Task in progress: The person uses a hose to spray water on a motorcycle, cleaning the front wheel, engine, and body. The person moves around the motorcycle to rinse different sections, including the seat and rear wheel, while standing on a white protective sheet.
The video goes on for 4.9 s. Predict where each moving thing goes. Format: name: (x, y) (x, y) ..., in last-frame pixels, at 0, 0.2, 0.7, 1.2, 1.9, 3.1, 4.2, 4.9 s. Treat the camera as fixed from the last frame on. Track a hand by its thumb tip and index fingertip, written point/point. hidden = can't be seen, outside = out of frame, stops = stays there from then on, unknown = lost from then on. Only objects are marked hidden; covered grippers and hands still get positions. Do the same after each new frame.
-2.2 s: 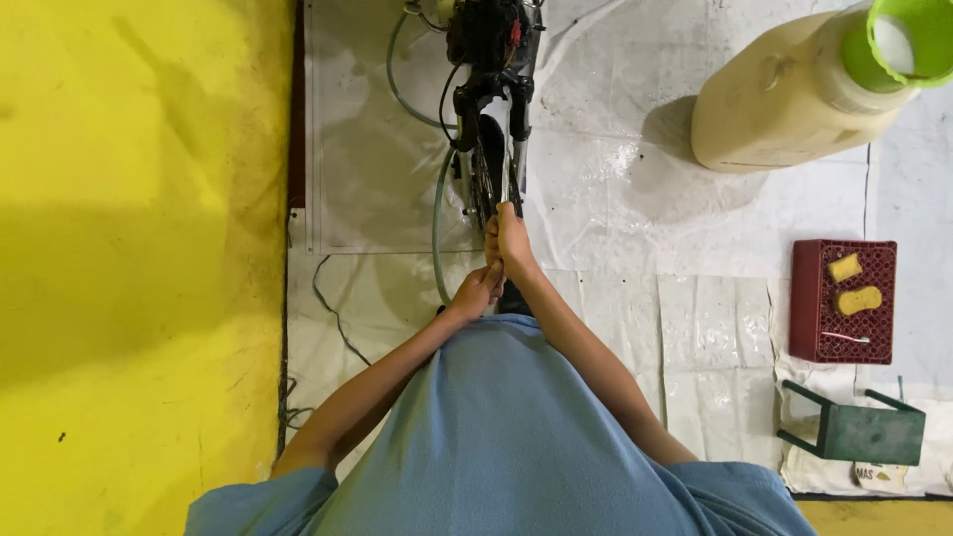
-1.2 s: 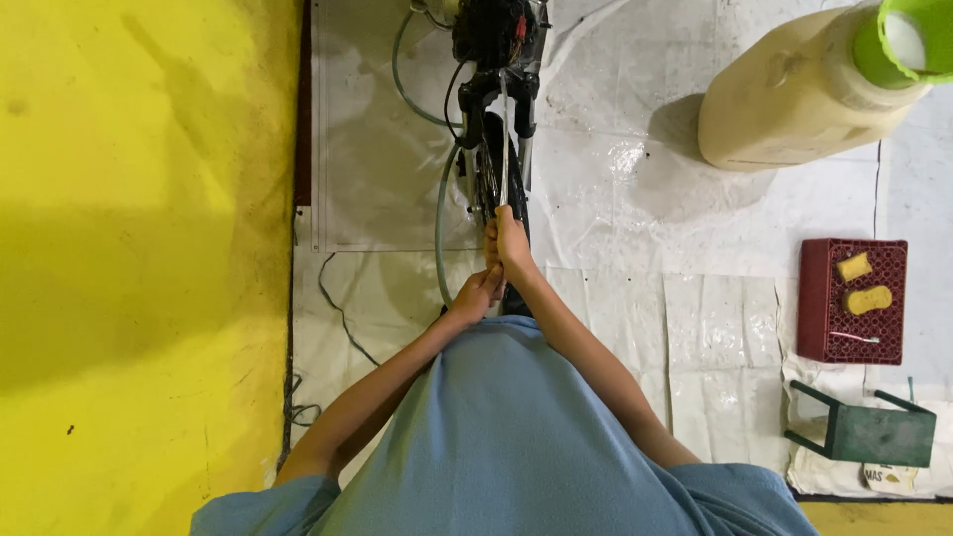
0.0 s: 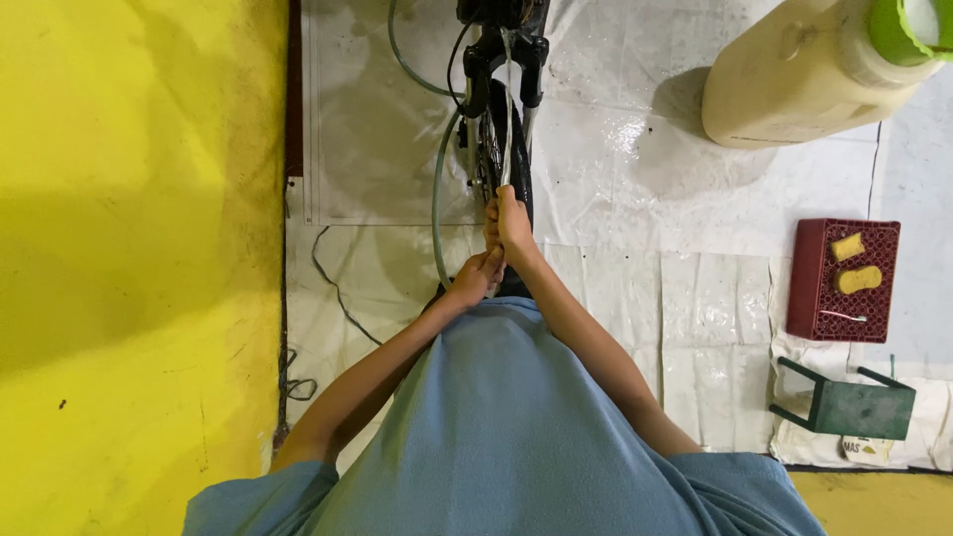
left hand: (499, 245)/(501, 273) (499, 249)/(500, 276) (501, 254)/(496, 282) (491, 257)/(489, 285) (489, 262)/(487, 290) (493, 261)/(490, 288) (492, 255)/(491, 286) (486, 262)/(487, 286)
right hand: (497, 187)/(496, 213) (498, 191)/(498, 216) (500, 198)/(498, 222) (487, 204)/(486, 228) (483, 207)/(482, 233) (489, 211)/(488, 233) (484, 200)/(487, 224) (480, 208)/(481, 231)

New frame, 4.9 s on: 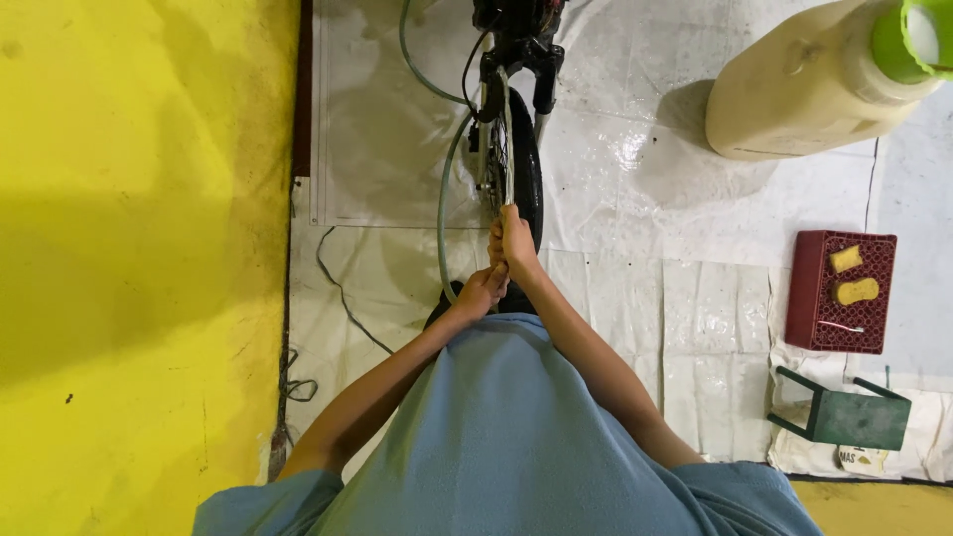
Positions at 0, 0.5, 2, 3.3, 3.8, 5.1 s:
green garden hose: (441, 232) (418, 243) (356, 277) (321, 34) outside outside
left hand: (503, 262)/(504, 287) (481, 274)/(479, 298) (389, 321)/(389, 320) (315, 96)/(324, 99) (265, 22)/(266, 20) outside
right hand: (501, 208)/(502, 231) (477, 220)/(476, 244) (451, 246)/(454, 285) outside/(356, 12) outside outside

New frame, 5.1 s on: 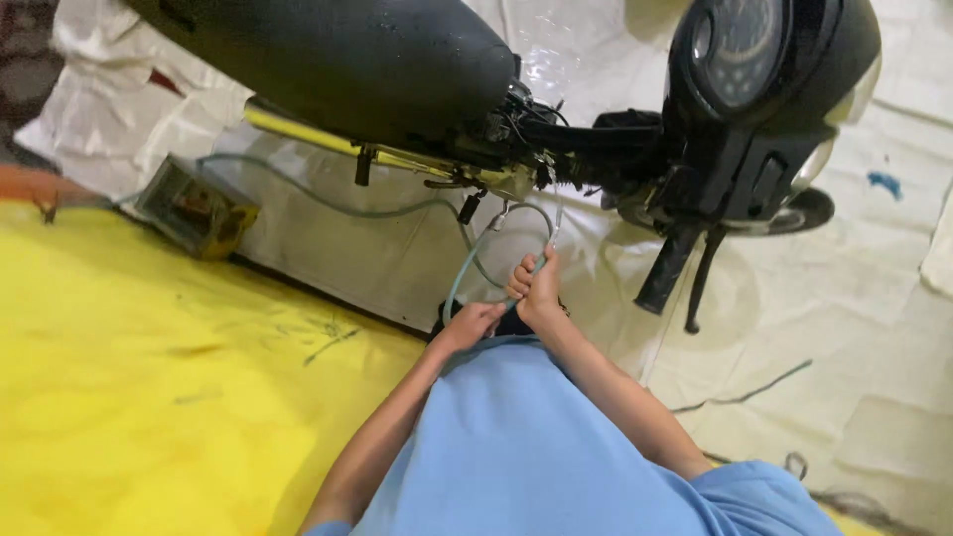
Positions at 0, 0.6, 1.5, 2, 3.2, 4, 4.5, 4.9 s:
green garden hose: (462, 271) (466, 231) (445, 191) (446, 203) (448, 204) (454, 197) stops
left hand: (504, 304)/(491, 335) (497, 263)/(486, 285) (449, 230)/(423, 249) (449, 237)/(424, 256) (453, 239)/(421, 253) (457, 232)/(432, 245) (466, 226)/(439, 243) (469, 224)/(442, 239)
right hand: (551, 245)/(535, 268) (566, 222)/(544, 239) (527, 209)/(498, 216) (518, 210)/(490, 218) (520, 213)/(492, 222) (528, 201)/(499, 210) (535, 194)/(506, 204) (538, 191)/(509, 201)

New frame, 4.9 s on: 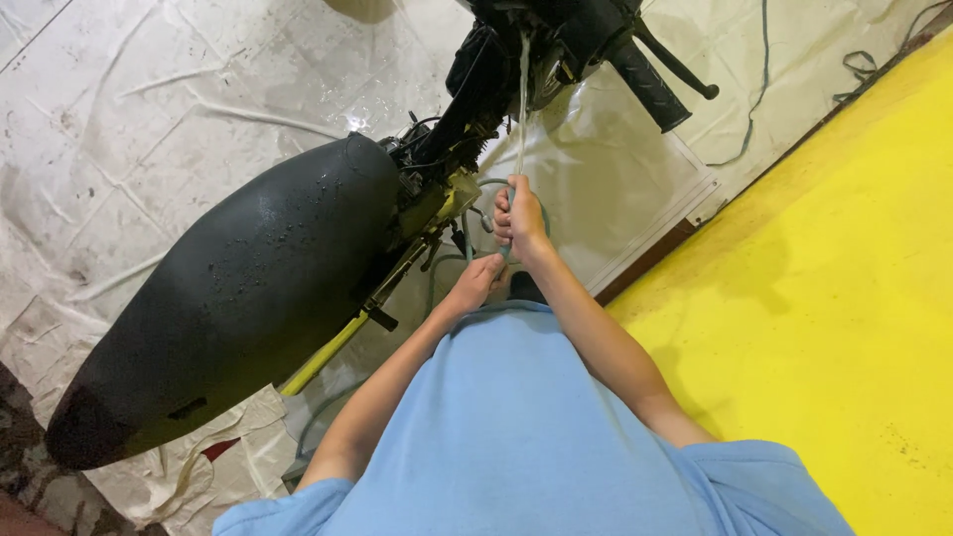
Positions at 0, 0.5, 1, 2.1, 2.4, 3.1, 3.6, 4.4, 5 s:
green garden hose: (469, 246) (470, 248) (471, 256) (466, 266) (467, 268) (468, 269) (462, 269) (461, 273) (467, 277)
left hand: (501, 250)/(500, 282) (502, 257)/(502, 287) (508, 265)/(506, 295) (502, 273)/(497, 306) (507, 277)/(499, 311) (507, 279)/(500, 313) (494, 275)/(498, 307) (485, 286)/(489, 323) (509, 285)/(506, 316)
right hand: (510, 175)/(505, 205) (510, 179)/(505, 210) (513, 189)/(509, 219) (511, 196)/(502, 229) (515, 201)/(507, 231) (520, 204)/(511, 233) (497, 201)/(493, 231) (472, 216)/(472, 244) (522, 205)/(513, 237)

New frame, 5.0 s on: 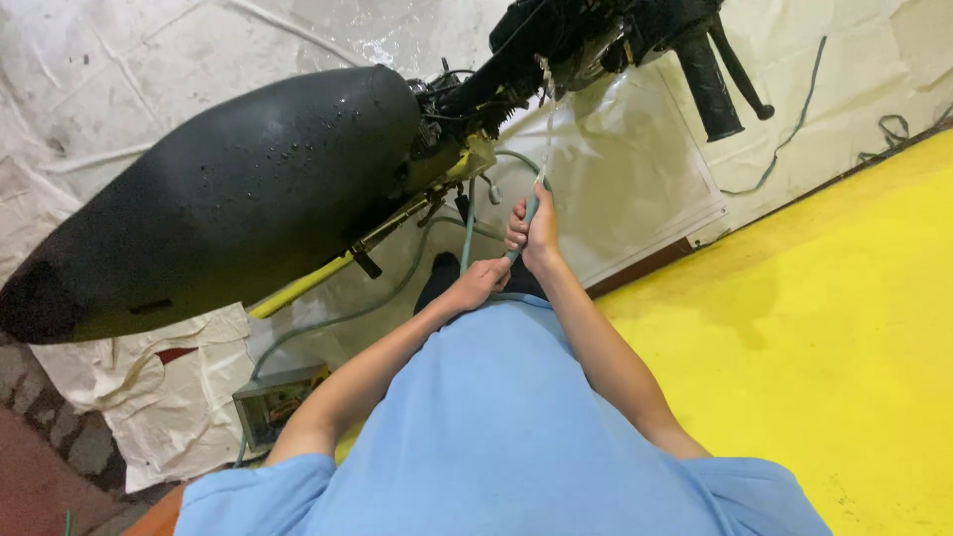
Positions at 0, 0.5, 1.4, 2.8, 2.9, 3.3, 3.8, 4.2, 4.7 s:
green garden hose: (468, 241) (471, 285) (307, 423) (3, 460) outside outside outside outside outside
left hand: (507, 260)/(497, 289) (499, 315)/(493, 345) (327, 401)/(340, 413) (26, 458)/(73, 467) (27, 440)/(67, 442) outside/(6, 395) (23, 353)/(35, 327) outside outside
right hand: (541, 182)/(524, 212) (525, 236)/(509, 265) (215, 370)/(242, 392) outside outside outside outside outside outside

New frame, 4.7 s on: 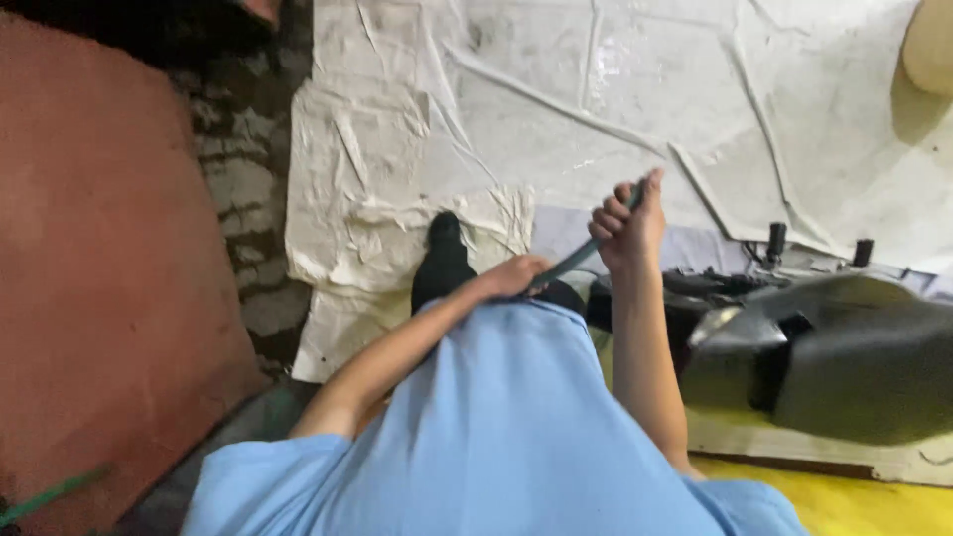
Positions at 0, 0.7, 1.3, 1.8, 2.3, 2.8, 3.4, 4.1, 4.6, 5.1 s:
green garden hose: (566, 265) (598, 216) (661, 144) (653, 112) (532, 155) (492, 100) (412, 3) outside outside outside
left hand: (547, 267)/(548, 285) (570, 221)/(564, 240) (622, 161)/(598, 180) (668, 70)/(637, 68) (687, 101)/(654, 67) (634, 82)/(624, 27) outside outside outside outside
right hand: (668, 170)/(634, 204) (732, 135)/(687, 154) (825, 110)/(772, 106) (672, 150)/(649, 159) (519, 193)/(510, 197) (414, 68)/(402, 66) outside outside outside outside

